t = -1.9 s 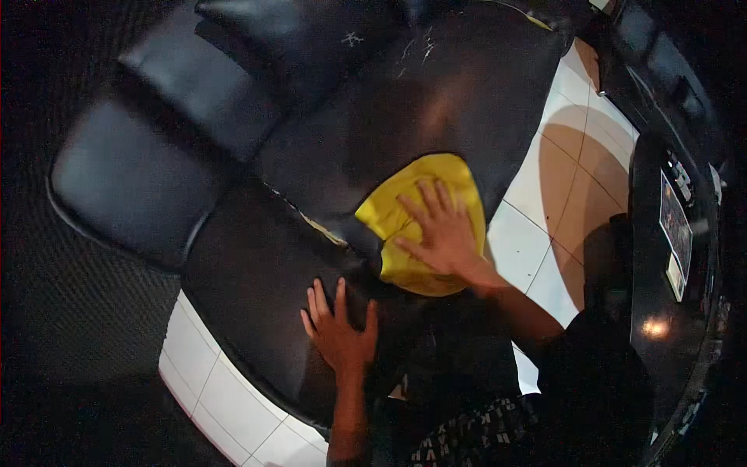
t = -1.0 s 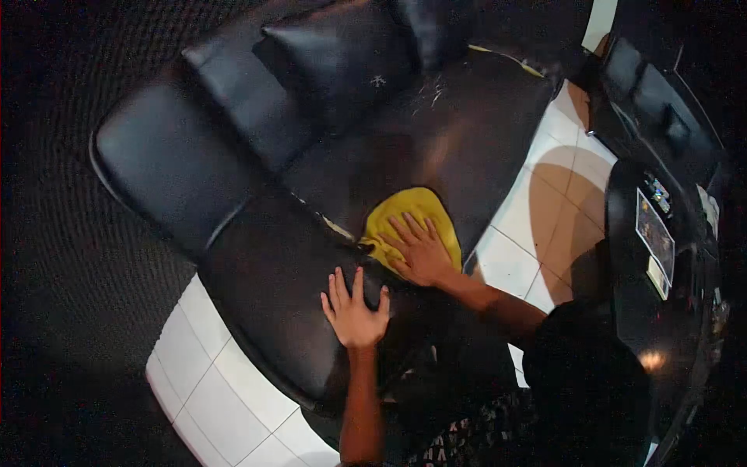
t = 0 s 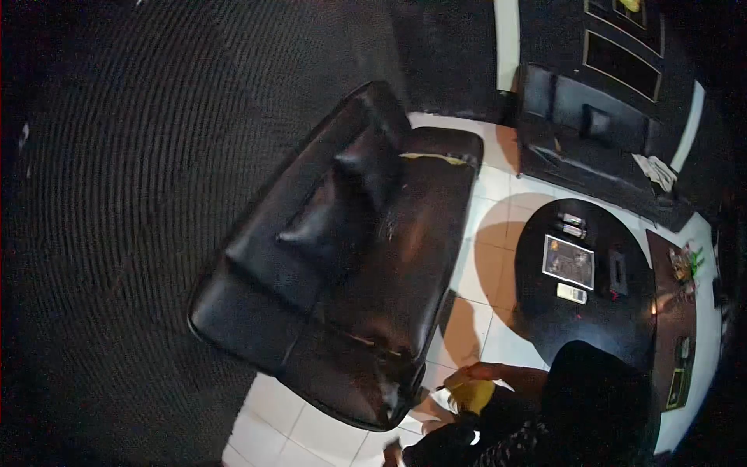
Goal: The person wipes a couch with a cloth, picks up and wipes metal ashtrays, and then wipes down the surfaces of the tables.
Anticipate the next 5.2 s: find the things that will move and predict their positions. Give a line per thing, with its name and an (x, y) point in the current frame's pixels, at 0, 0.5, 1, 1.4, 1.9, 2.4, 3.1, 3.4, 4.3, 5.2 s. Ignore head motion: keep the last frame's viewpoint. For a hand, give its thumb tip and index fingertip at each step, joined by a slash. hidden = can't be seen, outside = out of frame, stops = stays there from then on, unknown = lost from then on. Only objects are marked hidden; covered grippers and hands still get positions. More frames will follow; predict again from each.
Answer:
yellow and grey cloth: (470, 395) (580, 404) (538, 312) (546, 265) (546, 221) (576, 205) (548, 142) (544, 119) (589, 122) (641, 120)
left hand: (398, 396)/(392, 390) (403, 421)/(399, 411) (474, 326)/(469, 325) (539, 270)/(532, 268) (545, 212)/(541, 215) (574, 194)/(578, 198) (540, 130)/(546, 139) (538, 112)/(546, 119) (588, 111)/(589, 116) (624, 104)/(630, 103)
right hand: (452, 375)/(444, 366) (573, 407)/(570, 404) (543, 302)/(539, 314) (555, 244)/(543, 265) (560, 222)/(551, 231) (588, 212)/(575, 221) (552, 152)/(547, 156) (548, 126)/(553, 130) (598, 134)/(599, 144) (638, 120)/(643, 132)

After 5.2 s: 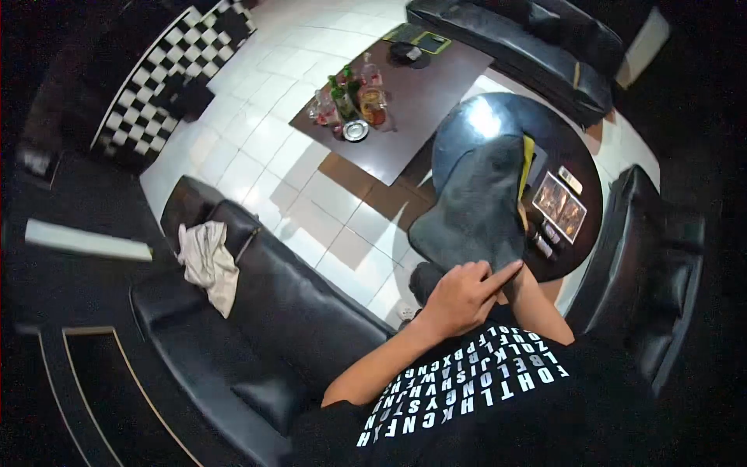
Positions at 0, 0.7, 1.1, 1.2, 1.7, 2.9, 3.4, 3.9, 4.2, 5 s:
yellow and grey cloth: (479, 208) (447, 152) (478, 168) (476, 173) (495, 230) (465, 145) (476, 211) (452, 193) (445, 165) (455, 200)
left hand: (490, 293)/(516, 258) (372, 183)/(370, 177) (343, 148)/(342, 159) stops
right hand: (542, 196)/(518, 180) (474, 137)/(474, 140) (475, 154)/(486, 153) (473, 159)/(486, 157) (488, 211)/(503, 210) (447, 138)/(452, 135) (467, 219)/(474, 205) (437, 199)/(446, 185) (432, 158)/(440, 146) (442, 213)/(450, 199)

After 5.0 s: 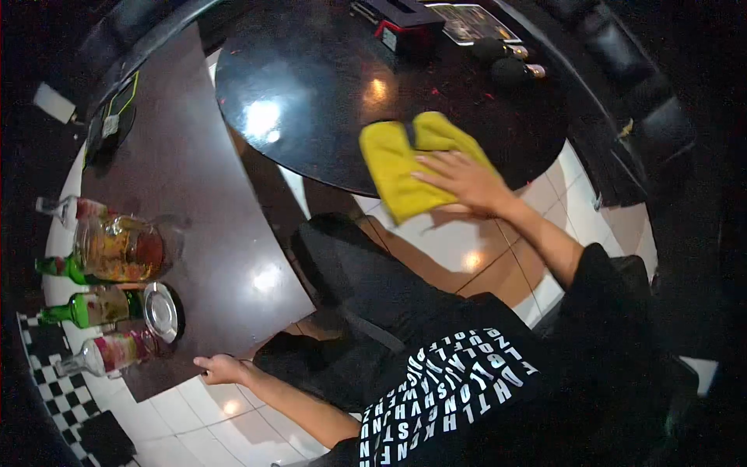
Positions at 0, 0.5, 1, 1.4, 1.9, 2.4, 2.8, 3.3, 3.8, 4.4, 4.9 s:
yellow and grey cloth: (423, 163) (525, 154) (429, 176) (224, 293) (186, 160) (236, 279) (209, 208) (209, 208) (208, 207) (208, 206) (245, 282)
round metal ashtray: (161, 312) (161, 312) (161, 312) (161, 312) (161, 312) (161, 312) (161, 312) (160, 313) (157, 316) (166, 325) (199, 355)
left hand: (196, 360)/(203, 363) (195, 360)/(205, 366) (196, 362)/(200, 362) (194, 364)/(197, 367) (199, 379)/(201, 368) (199, 382)/(200, 382) (161, 341)/(168, 354) (161, 338)/(170, 350) (155, 340)/(161, 352) (170, 355)/(175, 357) (206, 385)/(211, 384)
right hand: (438, 211)/(416, 174) (528, 190)/(513, 159) (414, 197)/(397, 166) (253, 328)/(229, 320) (187, 179)/(179, 165) (266, 289)/(246, 289) (227, 218)/(214, 213) (229, 219)/(214, 211) unknown

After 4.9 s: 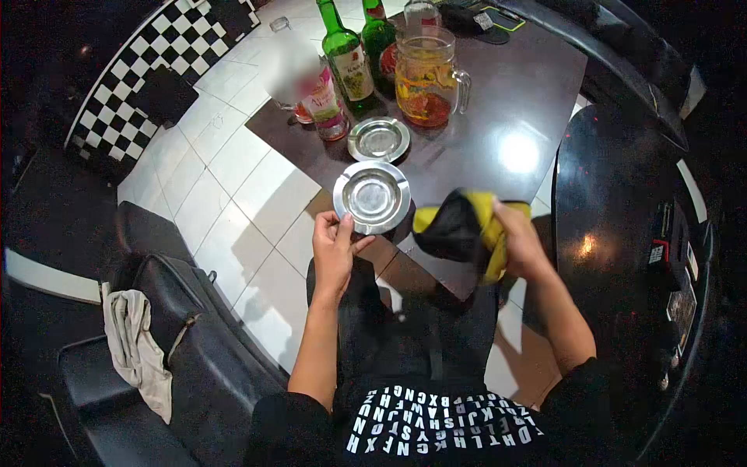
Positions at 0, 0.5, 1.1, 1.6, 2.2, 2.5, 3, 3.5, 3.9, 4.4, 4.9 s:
yellow and grey cloth: (473, 231) (507, 217) (468, 247) (494, 254) (509, 269) (499, 293) (505, 273) (443, 244) (433, 245) stops
round metal ashtray: (372, 197) (424, 210) (411, 248) (460, 234) (479, 249) (470, 271) (477, 237) (388, 218) (382, 237) stops
round metal ashtray: (378, 140) (378, 140) (378, 140) (374, 142) (401, 153) (460, 169) (500, 176) stops
round metal ashtray: hidden hidden hidden hidden (401, 156) (460, 173) hidden hidden hidden hidden hidden
left hand: (348, 213)/(345, 216) (394, 225)/(388, 224) (374, 242)/(385, 237) (341, 143)/(341, 150) (372, 151)/(368, 150) (433, 167)/(428, 165) (420, 167)/(431, 189) (368, 238)/(370, 223) (350, 248)/(348, 226) (343, 243)/(341, 221) (346, 238)/(342, 216)
right hand: (490, 205)/(475, 217) (526, 189)/(497, 193) (450, 233)/(441, 229) (497, 228)/(485, 222) (518, 248)/(507, 242) (513, 270)/(503, 261) (521, 245)/(512, 238) (425, 230)/(422, 221) (401, 203)/(396, 205) (401, 205)/(392, 207) (413, 205)/(403, 211)

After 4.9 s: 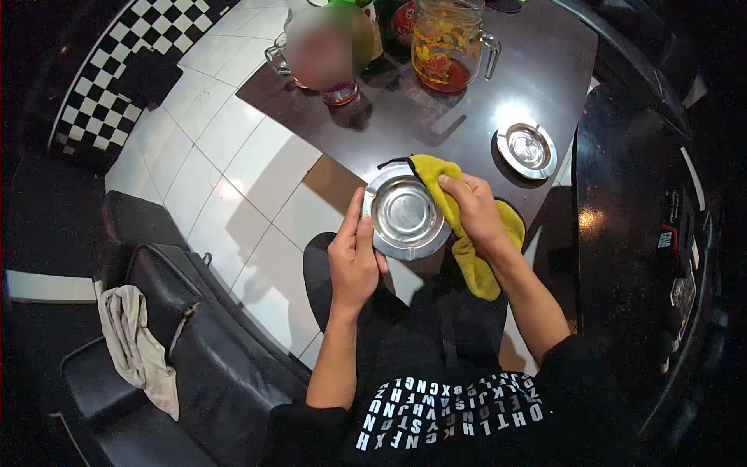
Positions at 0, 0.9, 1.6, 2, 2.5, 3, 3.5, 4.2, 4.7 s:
yellow and grey cloth: (467, 224) (467, 229) (465, 226) (469, 212) (467, 224) (466, 224) (469, 216) (470, 216) (481, 229)
round metal ashtray: (407, 211) (411, 233) (408, 224) (405, 185) (411, 226) (405, 226) (358, 134) (385, 106) (384, 105)
left hand: (370, 217)/(361, 191) (371, 236)/(369, 207) (374, 219)/(372, 192) (373, 195)/(372, 180) (382, 218)/(389, 200) (376, 222)/(378, 205) (335, 146)/(334, 143) (376, 113)/(368, 120) (473, 113)/(447, 116)
right hand: (443, 178)/(430, 184) (423, 186)/(414, 190) (430, 184)/(418, 186) (446, 166)/(435, 164) (434, 184)/(422, 181) (430, 185)/(421, 186) (453, 161)/(440, 160) (452, 162)/(439, 161) (445, 172)/(434, 168)

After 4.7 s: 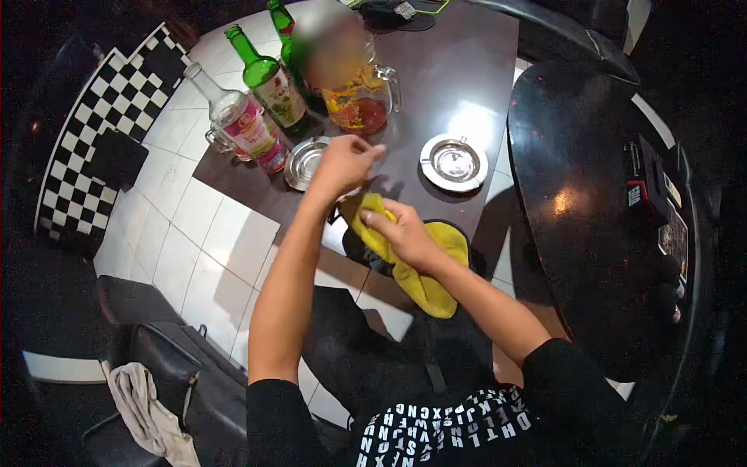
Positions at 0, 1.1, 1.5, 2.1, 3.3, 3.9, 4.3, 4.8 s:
yellow and grey cloth: (414, 257) (426, 259) (424, 260) (416, 257) (395, 254) stops
round metal ashtray: (453, 162) (460, 161) (463, 159) (416, 135) (326, 253) (331, 257) stops
left hand: (383, 150)/(364, 159) (425, 153)/(417, 143) (435, 151)/(422, 150) (386, 137)/(385, 146) (298, 268)/(298, 257) (294, 262)/(298, 245) (296, 274)/(301, 259) (297, 274)/(304, 262)
right hand: (365, 215)/(357, 213) (372, 236)/(361, 221) (372, 233)/(361, 214) (365, 219)/(366, 223) (355, 226)/(351, 230) (357, 220)/(352, 225) (355, 232)/(351, 233) (356, 235)/(352, 235)

